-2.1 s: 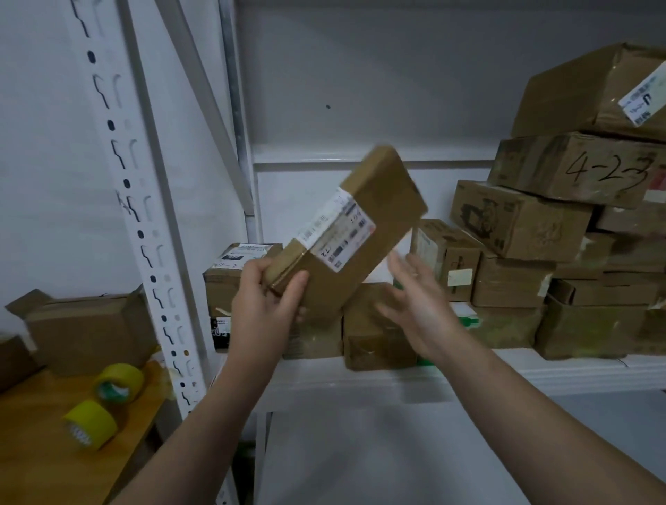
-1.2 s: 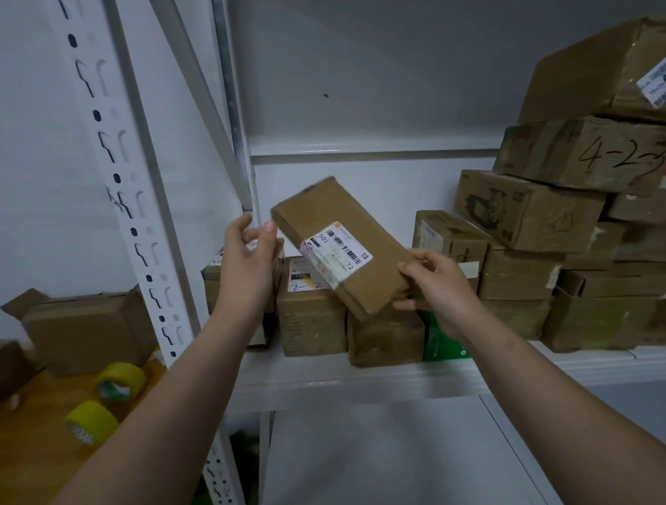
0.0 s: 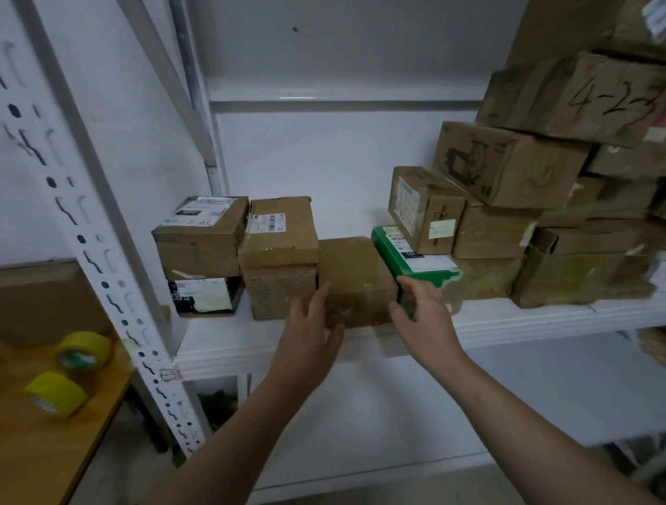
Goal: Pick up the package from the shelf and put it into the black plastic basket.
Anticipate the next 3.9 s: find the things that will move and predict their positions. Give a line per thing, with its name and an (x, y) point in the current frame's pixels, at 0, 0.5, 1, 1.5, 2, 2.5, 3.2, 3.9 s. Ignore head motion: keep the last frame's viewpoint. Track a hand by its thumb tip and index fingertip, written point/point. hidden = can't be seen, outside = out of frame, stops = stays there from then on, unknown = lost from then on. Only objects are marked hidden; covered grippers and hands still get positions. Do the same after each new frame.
taped cardboard box with 15H label: (356, 281) (377, 296) (388, 324) (449, 322) (464, 312) (508, 385) (454, 267) (498, 312)
left hand: (344, 319)/(327, 278) (366, 336)/(323, 289) (365, 375)/(365, 315) (437, 354)/(376, 295) (389, 329)/(351, 270) (431, 370)/(421, 270) (375, 279)/(350, 238) (410, 317)/(395, 278)
right hand: (391, 300)/(393, 273) (389, 318)/(403, 278) (418, 313)/(409, 309) (449, 315)/(420, 289) (451, 337)/(440, 289) (466, 356)/(454, 252) (478, 281)/(462, 267) (516, 325)/(498, 307)

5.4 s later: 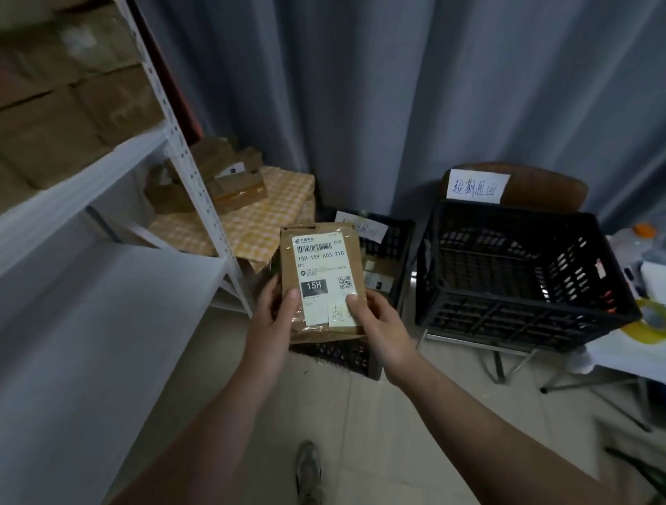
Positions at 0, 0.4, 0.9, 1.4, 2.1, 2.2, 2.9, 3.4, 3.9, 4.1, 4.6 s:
taped cardboard box with 15H label: (323, 281) (334, 246) (363, 232) (366, 245) (374, 256) (373, 256) (380, 250) (376, 251) (376, 250) (375, 250) (369, 231)
left hand: (298, 288)/(295, 268) (329, 241)/(306, 231) (357, 240)/(347, 239) (344, 238)/(347, 236) (346, 260)/(348, 245) (347, 261)/(349, 244) (347, 262)/(348, 245) (347, 262)/(349, 245) (347, 261)/(349, 244) (346, 259)/(349, 243) (336, 251)/(343, 245)
right hand: (348, 294)/(354, 286) (346, 254)/(359, 233) (346, 239)/(374, 230) (353, 264)/(359, 229) (360, 270)/(370, 244) (360, 269)/(368, 243) (368, 265)/(369, 233) (368, 268)/(373, 236) (361, 263)/(373, 234) (358, 264)/(370, 233) (360, 246)/(382, 224)

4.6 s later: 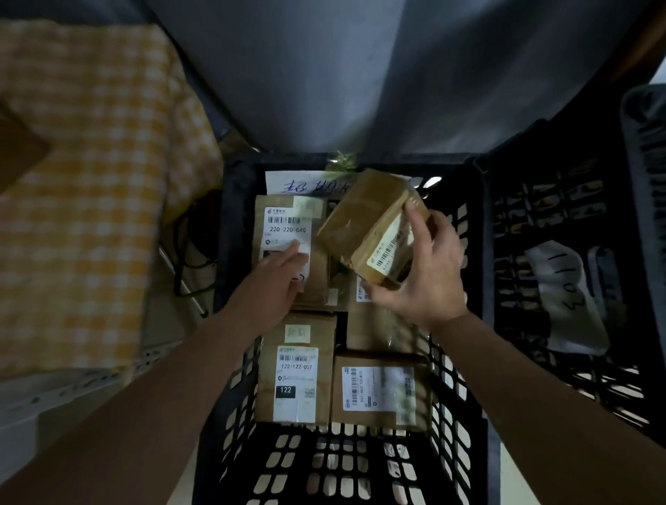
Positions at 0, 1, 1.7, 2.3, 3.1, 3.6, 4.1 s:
taped cardboard box with 15H label: (375, 227) (403, 242) (384, 223) stops
left hand: (297, 279)/(307, 250) (328, 302)/(315, 247) outside/(310, 449) unknown
right hand: (362, 281)/(410, 201) (386, 295)/(381, 240) (491, 504)/(459, 383) unknown

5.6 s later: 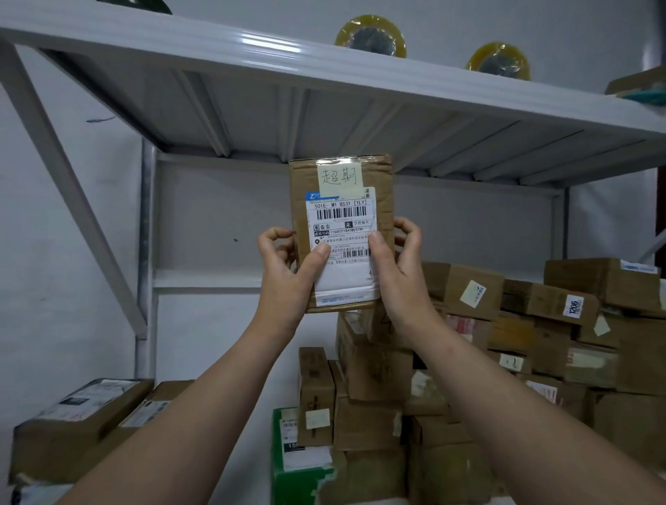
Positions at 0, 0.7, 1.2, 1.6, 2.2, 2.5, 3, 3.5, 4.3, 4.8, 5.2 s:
cardboard box with blue-and-white label and sticky note: (342, 233) (291, 377) outside outside outside outside outside outside outside outside outside
left hand: (326, 244)/(297, 232) (262, 410)/(236, 377) outside outside outside outside outside outside outside outside outside
right hand: (372, 234)/(387, 217) (314, 391)/(331, 369) outside outside outside outside outside outside unknown

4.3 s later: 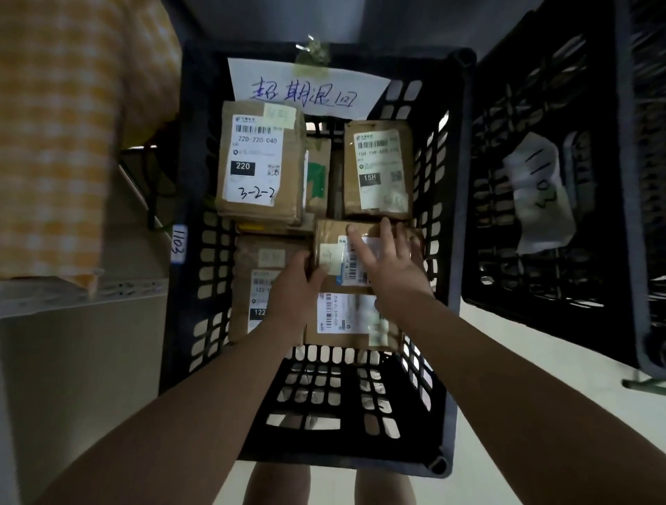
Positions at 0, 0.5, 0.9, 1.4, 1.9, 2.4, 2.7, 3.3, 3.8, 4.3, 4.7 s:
cardboard box with blue-and-white label and sticky note: (364, 257) (363, 258) (362, 261) (346, 258) (280, 277) (278, 267) (270, 271) (270, 271) hidden hidden hidden
left hand: (327, 265)/(321, 259) (336, 244)/(327, 213) (337, 245)/(331, 220) (319, 263)/(314, 231) (200, 283)/(203, 252) (192, 298)/(167, 246) (175, 323)/(169, 272) unknown
right hand: (397, 290)/(355, 223) (373, 289)/(363, 219) (376, 286)/(360, 221) (340, 315)/(353, 223) (273, 298)/(307, 272) (269, 293)/(295, 258) (275, 288)/(284, 250) unknown

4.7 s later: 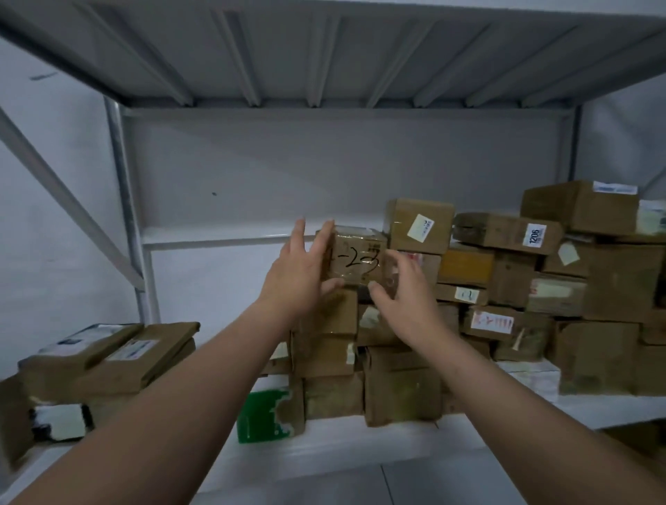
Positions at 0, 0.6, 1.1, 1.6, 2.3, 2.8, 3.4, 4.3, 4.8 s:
cardboard box marked 4-2-3: (354, 258) (322, 226) (236, 224) (153, 297) (123, 323) (83, 330) (72, 334) stops
narrow MIORIO cardboard box: (278, 356) (278, 356) (278, 356) (278, 356) (278, 356) (278, 356) (278, 356) (268, 317) (210, 318)
left hand: (343, 279)/(328, 217) (313, 267)/(295, 244) (180, 265)/(187, 244) (115, 349)/(79, 312) (102, 370)/(101, 315) (37, 356)/(54, 321) (94, 346)/(105, 325) (276, 344)/(273, 315) (213, 397)/(206, 356)
right hand: (368, 281)/(382, 245) (341, 246)/(348, 261) (245, 290)/(266, 256) (134, 345)/(159, 310) (146, 308)/(159, 313) (73, 351)/(86, 335) (142, 345)/(148, 329) (289, 359)/(288, 343) (233, 348)/(241, 332)

